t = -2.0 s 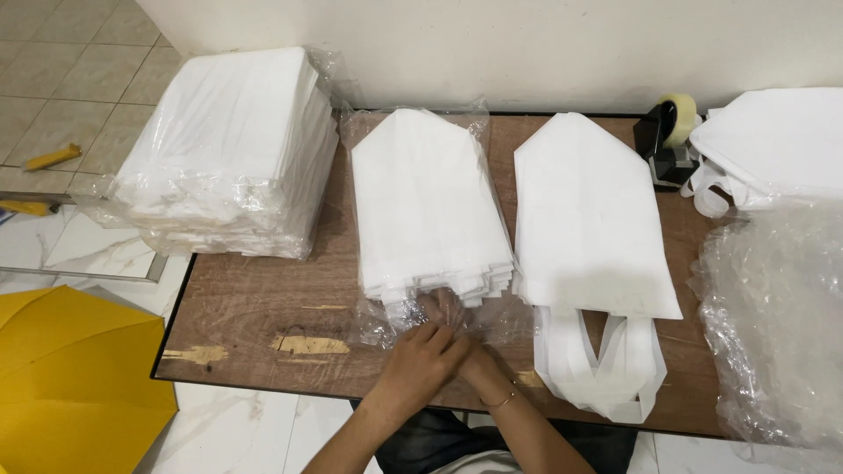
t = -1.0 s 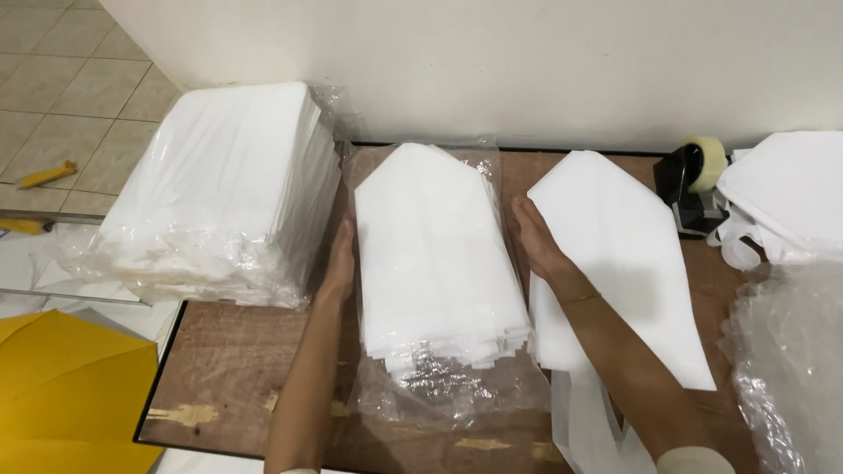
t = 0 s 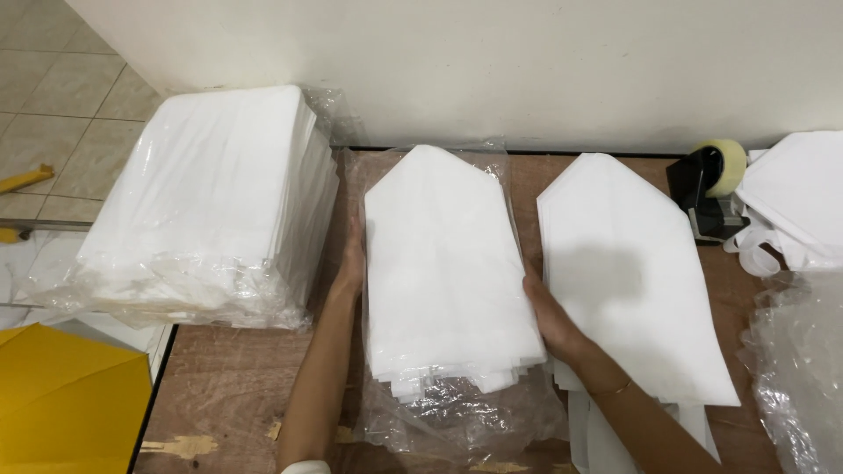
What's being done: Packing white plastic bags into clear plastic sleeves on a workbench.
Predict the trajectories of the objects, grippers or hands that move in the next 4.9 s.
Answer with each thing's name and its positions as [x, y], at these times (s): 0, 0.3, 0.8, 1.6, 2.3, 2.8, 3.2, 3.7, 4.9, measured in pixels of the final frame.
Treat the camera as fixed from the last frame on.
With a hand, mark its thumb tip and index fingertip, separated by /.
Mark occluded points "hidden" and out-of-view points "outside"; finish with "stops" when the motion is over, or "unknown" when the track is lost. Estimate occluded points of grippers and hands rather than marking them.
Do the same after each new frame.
clear plastic sleeve filled with white bags: [445, 270] [448, 269] [446, 273] [446, 274] [449, 273] [440, 278] [444, 278] [449, 288] [443, 274]
left hand: [345, 210]/[360, 203] [339, 229]/[356, 214] [333, 255]/[350, 237] [377, 170]/[361, 167] [375, 246]/[370, 239] [371, 268]/[359, 247] [365, 281]/[357, 270] [340, 287]/[354, 268] [353, 209]/[358, 203]
right hand: [519, 258]/[519, 238] [540, 294]/[533, 273] [553, 252]/[544, 240] [521, 172]/[521, 168] [520, 242]/[530, 231] [500, 242]/[505, 222] [513, 261]/[516, 239] [535, 285]/[530, 260] [526, 189]/[509, 181]

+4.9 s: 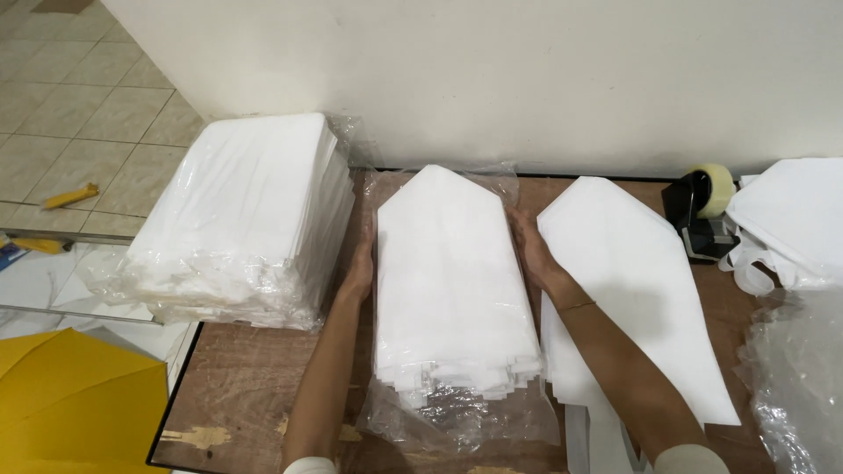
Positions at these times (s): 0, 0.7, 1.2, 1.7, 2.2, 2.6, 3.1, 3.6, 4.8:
small bunch of white bags: [626, 292] [626, 292] [626, 292] [626, 292] [626, 292] [627, 302] [648, 304] [657, 296] [651, 363]
left hand: [368, 212]/[373, 212] [365, 218]/[379, 213] [365, 231]/[375, 225] [444, 317]/[421, 275] [620, 461]/[631, 411] [613, 456]/[627, 401] [653, 444]/[677, 390] [650, 391]/[668, 379] outside
right hand: [522, 200]/[509, 196] [523, 206]/[505, 202] [515, 222]/[503, 208] [635, 333]/[657, 305] [706, 392]/[737, 377] [735, 384]/[741, 377] [803, 376]/[798, 362] outside/[766, 422] [712, 438]/[695, 422]

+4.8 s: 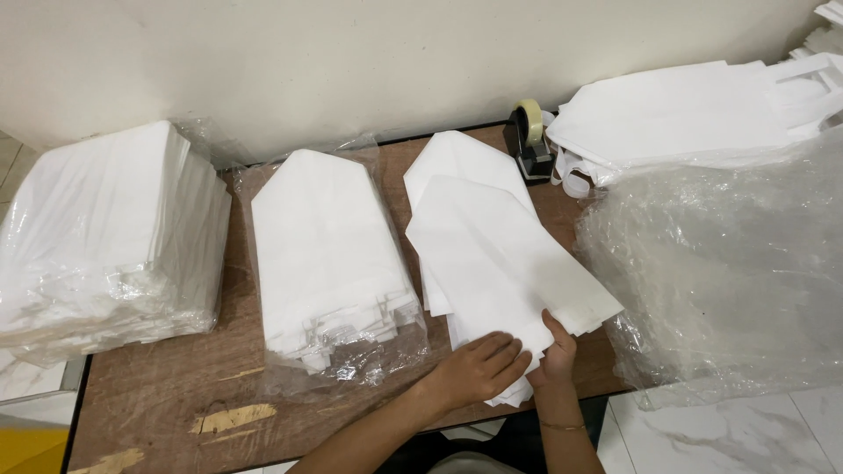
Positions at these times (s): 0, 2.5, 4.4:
small bunch of white bags: [503, 270] [464, 421] hidden
left hand: [520, 353]/[526, 355] [398, 302]/[379, 310] [308, 390]/[314, 383]
right hand: [542, 310]/[533, 303] outside unknown

